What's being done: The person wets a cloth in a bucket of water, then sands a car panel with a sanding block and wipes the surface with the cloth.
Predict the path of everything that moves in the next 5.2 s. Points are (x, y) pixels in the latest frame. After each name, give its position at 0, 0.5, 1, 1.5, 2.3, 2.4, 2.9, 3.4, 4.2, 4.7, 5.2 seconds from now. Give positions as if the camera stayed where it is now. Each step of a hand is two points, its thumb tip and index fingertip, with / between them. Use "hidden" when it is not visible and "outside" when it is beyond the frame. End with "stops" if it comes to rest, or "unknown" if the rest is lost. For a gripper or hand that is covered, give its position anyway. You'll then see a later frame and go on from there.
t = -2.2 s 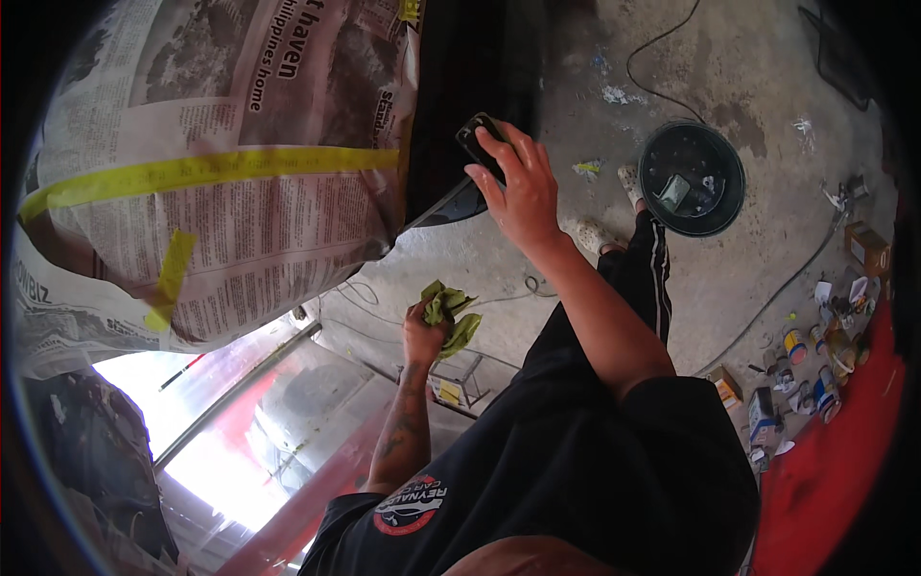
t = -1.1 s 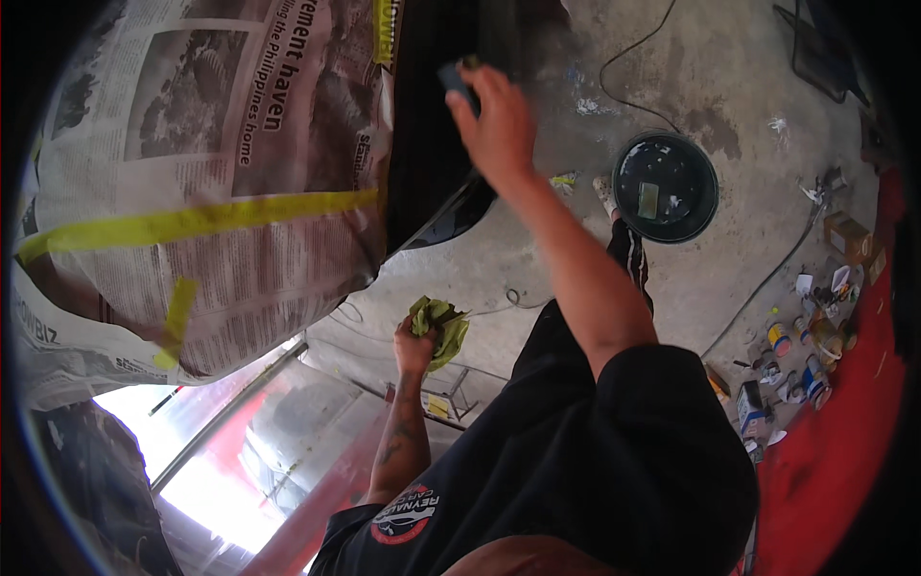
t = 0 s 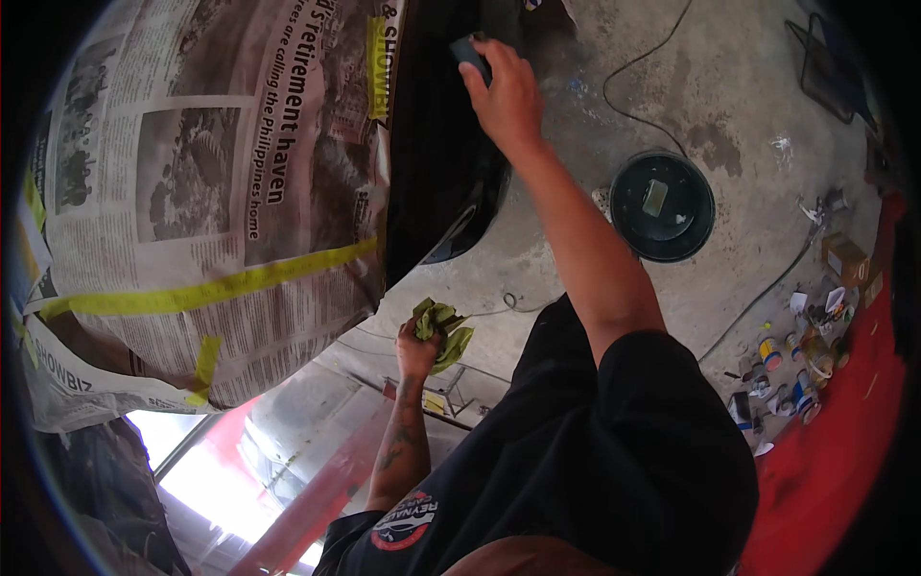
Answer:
dark sanding block with sandpaper: (472, 59) (482, 20) (482, 37) (479, 9) (478, 19) (476, 30) (484, 2) (483, 24) (506, 30) (484, 35) (486, 10)
yellow-green cloth: (442, 331) (447, 321) (477, 128) (480, 70) (441, 156) (442, 169) (460, 231) (455, 312) (441, 400) (448, 400) (441, 392)
left hand: (435, 328)/(421, 310) (442, 325)/(429, 302) (465, 171)/(483, 110) (458, 53)/(454, 46) (469, 170)/(466, 156) (466, 181)/(467, 168) (453, 253)/(455, 239) (457, 338)/(448, 304) (450, 398)/(436, 380) (456, 397)/(443, 382) (449, 387)/(436, 373)
right hand: (464, 54)/(475, 34) (474, 31)/(482, 9) (472, 33)/(481, 15) (473, 19)/outside (473, 16)/outside (472, 20)/(475, 2) (476, 13)/outside (482, 13)/outside (498, 33)/(504, 14) (476, 23)/(481, 1) (479, 18)/outside

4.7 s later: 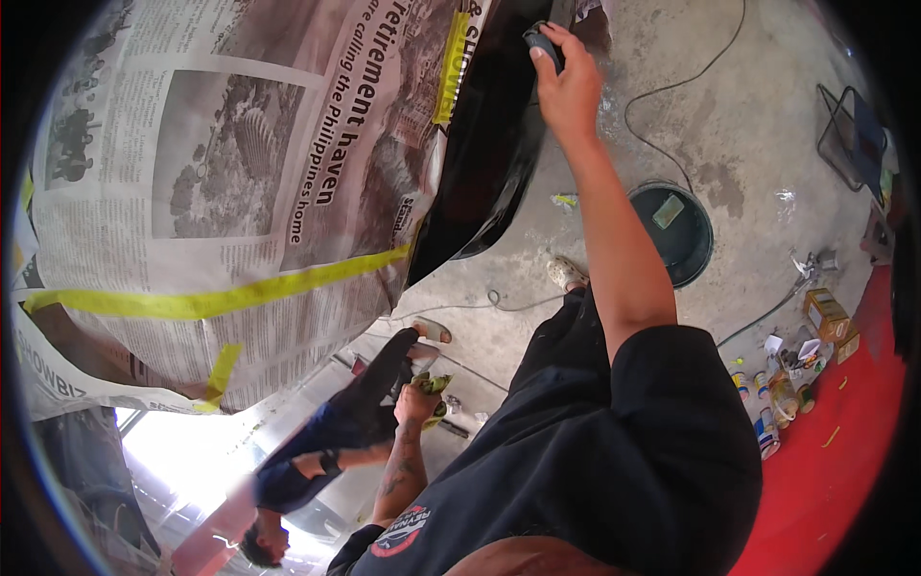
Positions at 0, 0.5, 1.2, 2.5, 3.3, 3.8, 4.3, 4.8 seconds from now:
dark sanding block with sandpaper: (544, 48) (553, 23) (561, 15) (679, 276) (517, 187) (473, 239) (494, 203) (479, 217)
yellow-green cloth: (430, 393) (425, 385) (431, 379) (507, 51) (435, 299) (400, 387) (401, 347) (401, 346)
left hand: (439, 391)/(426, 375) (433, 381)/(421, 365) (438, 377)/(425, 360) (530, 73)/(520, 58) (430, 318)/(432, 301) (407, 375)/(408, 366) (410, 343)/(405, 326) (411, 342)/(408, 327)
right hand: (539, 33)/(550, 13) (544, 29)/(553, 10) (551, 21)/(562, 4) (695, 249)/(696, 242) (508, 187)/(525, 163) (461, 238)/(480, 215) (478, 216)/(497, 196) (473, 217)/(492, 197)

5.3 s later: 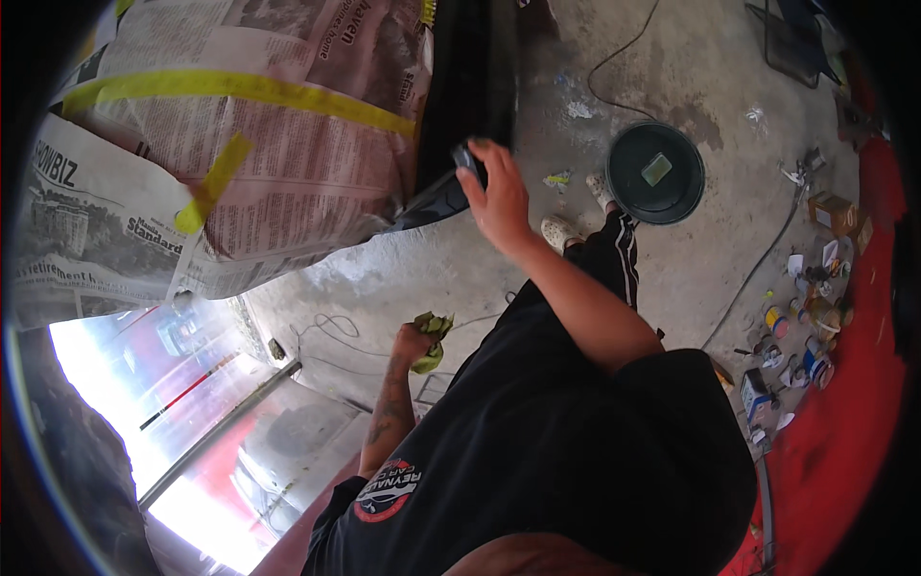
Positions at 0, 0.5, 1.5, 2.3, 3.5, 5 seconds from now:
dark sanding block with sandpaper: (471, 164) (465, 168) (478, 161) (482, 114) hidden (485, 3)
yellow-green cloth: (429, 340) (436, 345) (429, 335) (429, 322) outside (476, 111)
left hand: (437, 330)/(430, 317) (440, 336)/(434, 330) (433, 327)/(428, 312) (434, 314)/(428, 297) outside (499, 129)/(491, 111)
right hand: (465, 156)/(475, 131) (457, 159)/(466, 134) (469, 152)/(479, 126) (480, 111)/(485, 86) (482, 5)/outside (483, 1)/outside

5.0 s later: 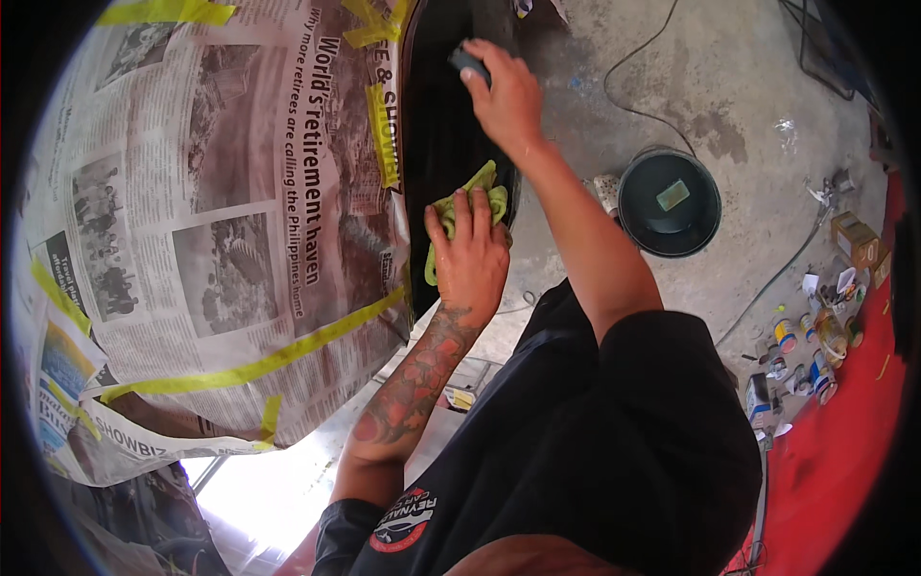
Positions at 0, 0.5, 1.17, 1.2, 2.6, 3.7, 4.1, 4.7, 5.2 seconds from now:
dark sanding block with sandpaper: (471, 65) (475, 99) (479, 70) (479, 72) (479, 37) (477, 41) (497, 20) (475, 44) (466, 75)
yellow-green cloth: (469, 212) (474, 218) (474, 224) (475, 224) (475, 221) (477, 222) (477, 232) stops
left hand: (493, 233)/(485, 210) (493, 243)/(489, 223) (498, 249)/(493, 230) (498, 249)/(493, 230) (493, 245)/(496, 224) (497, 243)/(494, 224) (493, 252)/(496, 229) (490, 262)/(496, 237) (489, 265)/(496, 238)
right hand: (468, 62)/(471, 37) (472, 82)/(475, 58) (477, 60)/(474, 37) (477, 60)/(474, 36) (479, 46)/(480, 21) (477, 45)/(479, 19) (496, 22)/outside (471, 58)/(468, 30) (465, 60)/(464, 34)

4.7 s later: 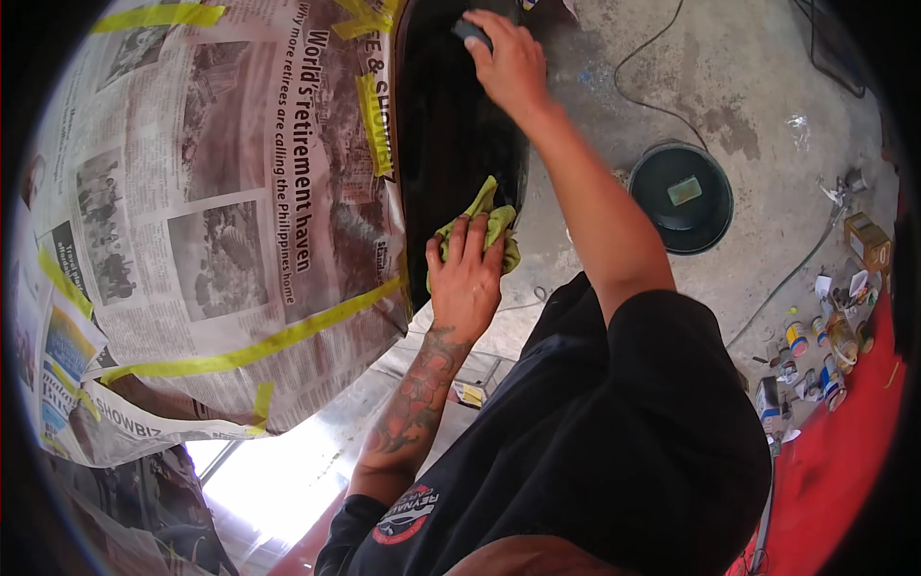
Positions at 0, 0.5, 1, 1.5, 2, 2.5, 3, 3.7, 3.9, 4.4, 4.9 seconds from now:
dark sanding block with sandpaper: (473, 35) (465, 66) (469, 29) (472, 32) (479, 48) (477, 25) (478, 39) (506, 221) (511, 298) (505, 338) (483, 340)
yellow-green cloth: (479, 229) (479, 230) (479, 230) (480, 231) (486, 233) (506, 264) (513, 276) (509, 307) (514, 327) (505, 352) (490, 365)
left hand: (491, 254)/(497, 229) (490, 257)/(497, 230) (489, 260)/(497, 231) (490, 261)/(497, 232) (490, 264)/(498, 230) (500, 295)/(510, 258) (508, 308)/(518, 268) (519, 313)/(497, 264) (522, 314)/(504, 284) (515, 348)/(503, 323) (489, 353)/(476, 337)
right hand: (470, 49)/(466, 21) (463, 51)/(462, 25) (463, 37)/(467, 12) (471, 52)/(468, 25) (476, 40)/(471, 16) (474, 43)/(472, 16) (478, 49)/(473, 16) (504, 226)/(493, 198) (508, 304)/(498, 279) (499, 356)/(490, 337) (538, 187)/(497, 143)

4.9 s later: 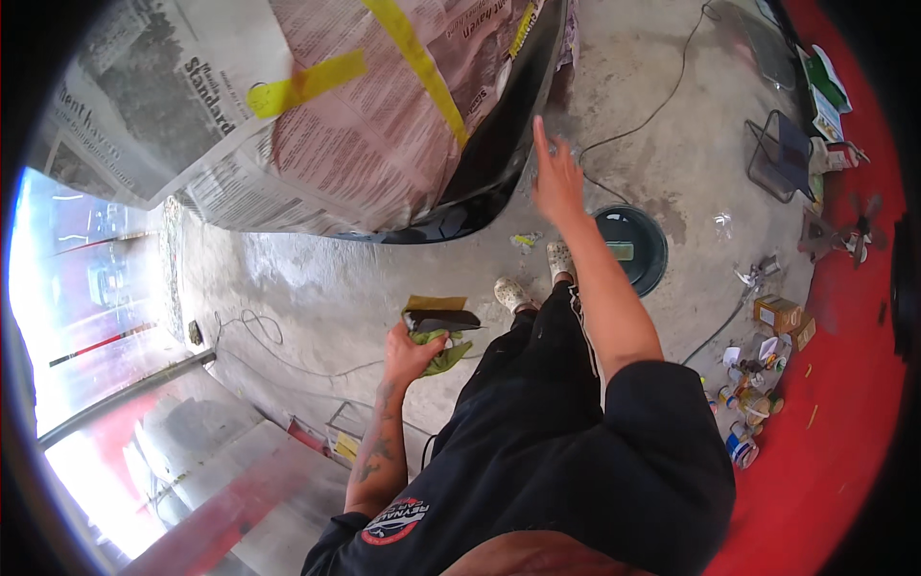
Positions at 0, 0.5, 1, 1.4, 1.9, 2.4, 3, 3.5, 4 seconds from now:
dark sanding block with sandpaper: (440, 318) (431, 328) (463, 308) (491, 289) (530, 224) (565, 115) (549, 65) stops
yellow-green cloth: (442, 350) (436, 361) (466, 338) (493, 319) (522, 261) (520, 234) (504, 237) stops
left hand: (447, 332)/(431, 317) (437, 343)/(426, 337) (465, 325)/(452, 303) (492, 306)/(481, 281) (526, 247)/(513, 228) (526, 230)/(513, 199) (507, 238)/(495, 204) stops
right hand: (544, 173)/(541, 117) (558, 95)/(546, 44) (565, 74)/(558, 28) (548, 117)/(540, 65) (543, 233)/(530, 207) (554, 118)/(562, 98) (540, 71)/(550, 57) (542, 57)/(551, 44) (549, 52)/(556, 38)

